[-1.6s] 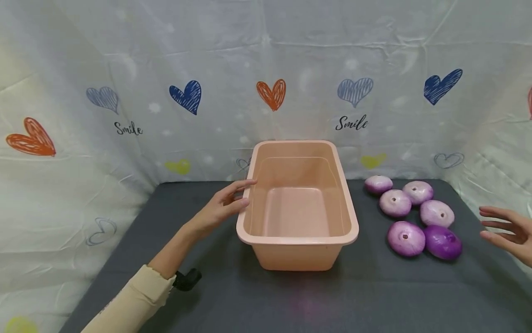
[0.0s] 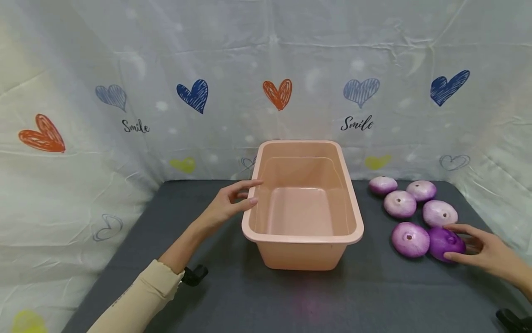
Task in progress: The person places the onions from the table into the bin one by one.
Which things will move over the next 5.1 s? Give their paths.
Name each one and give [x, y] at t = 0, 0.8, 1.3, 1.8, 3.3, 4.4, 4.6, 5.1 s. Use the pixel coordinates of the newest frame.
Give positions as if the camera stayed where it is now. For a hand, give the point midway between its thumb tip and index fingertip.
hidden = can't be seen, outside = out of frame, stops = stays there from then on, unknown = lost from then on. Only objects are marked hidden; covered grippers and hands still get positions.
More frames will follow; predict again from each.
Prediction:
dark purple onion: [446, 245] [451, 241] [447, 208] [418, 196] [354, 171] [299, 232] stops
right hand: [422, 237] [429, 234] [426, 205] [403, 196] [341, 169] [375, 188] [382, 194] [391, 206]

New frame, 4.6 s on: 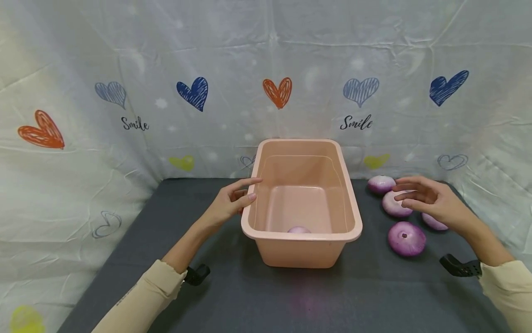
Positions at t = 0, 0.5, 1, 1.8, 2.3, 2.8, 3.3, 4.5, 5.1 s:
pinkish purple onion: [407, 239] [407, 239] [407, 239] [406, 240] [407, 235] [406, 214] [401, 201] [385, 169] [363, 159]
right hand: [381, 193] [390, 205] [390, 225] [384, 235] [384, 229] [385, 210] [381, 196] [366, 166] [344, 157]

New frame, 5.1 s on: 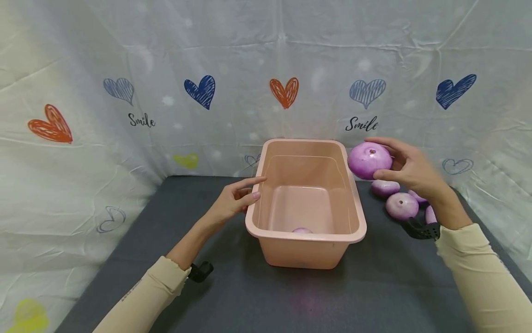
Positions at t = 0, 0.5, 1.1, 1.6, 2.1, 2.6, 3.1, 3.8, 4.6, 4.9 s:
pinkish purple onion: [369, 160] [349, 158] [314, 190] stops
pale purple onion: [431, 216] [431, 216] [431, 216] [431, 216] [431, 216] [431, 216] [431, 216] [431, 216] [431, 216] [449, 220]
right hand: [350, 157] [329, 156] [317, 159] [343, 166] [377, 179] [406, 191] [427, 198] [437, 206] [425, 210] [422, 213]

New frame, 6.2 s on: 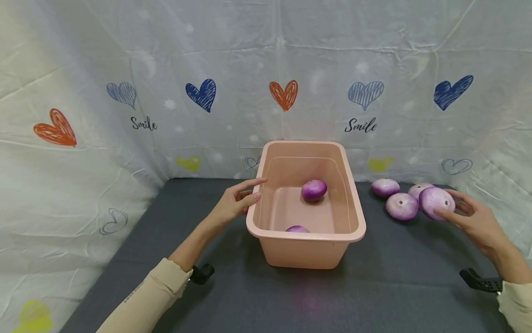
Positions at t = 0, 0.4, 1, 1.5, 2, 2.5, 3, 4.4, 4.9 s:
pale purple onion: [436, 203] [431, 199] [420, 188] [402, 179] [381, 171] [359, 165] [342, 164] [325, 218] [325, 218]
right hand: [415, 198] [412, 194] [400, 184] [384, 174] [363, 167] [342, 161] [325, 161] [379, 177] [393, 188]

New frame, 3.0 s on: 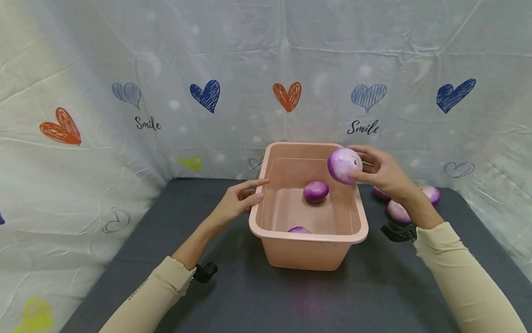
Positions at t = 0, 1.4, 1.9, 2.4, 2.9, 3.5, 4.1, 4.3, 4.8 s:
pale purple onion: [345, 166] [327, 219] stops
pale purple onion: [399, 211] [399, 211] [399, 211] [399, 211] [404, 208] [404, 208] [407, 207] [410, 207] [413, 205]
right hand: [328, 162] [382, 178] [396, 190] [393, 200] [388, 202] [386, 203] [389, 203] [391, 203] [395, 202]

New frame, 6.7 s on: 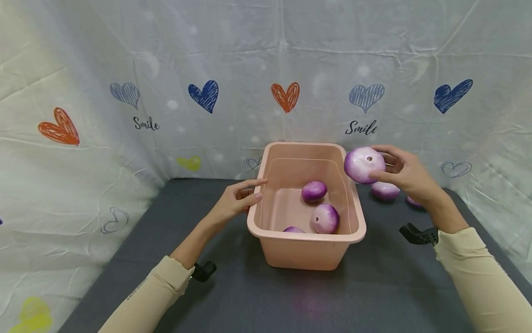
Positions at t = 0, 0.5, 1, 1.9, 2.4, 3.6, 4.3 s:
pale purple onion: [364, 165] [348, 167] [294, 222] stops
right hand: [348, 162] [332, 164] [335, 166] [383, 185] [409, 193] [404, 190] [403, 193]

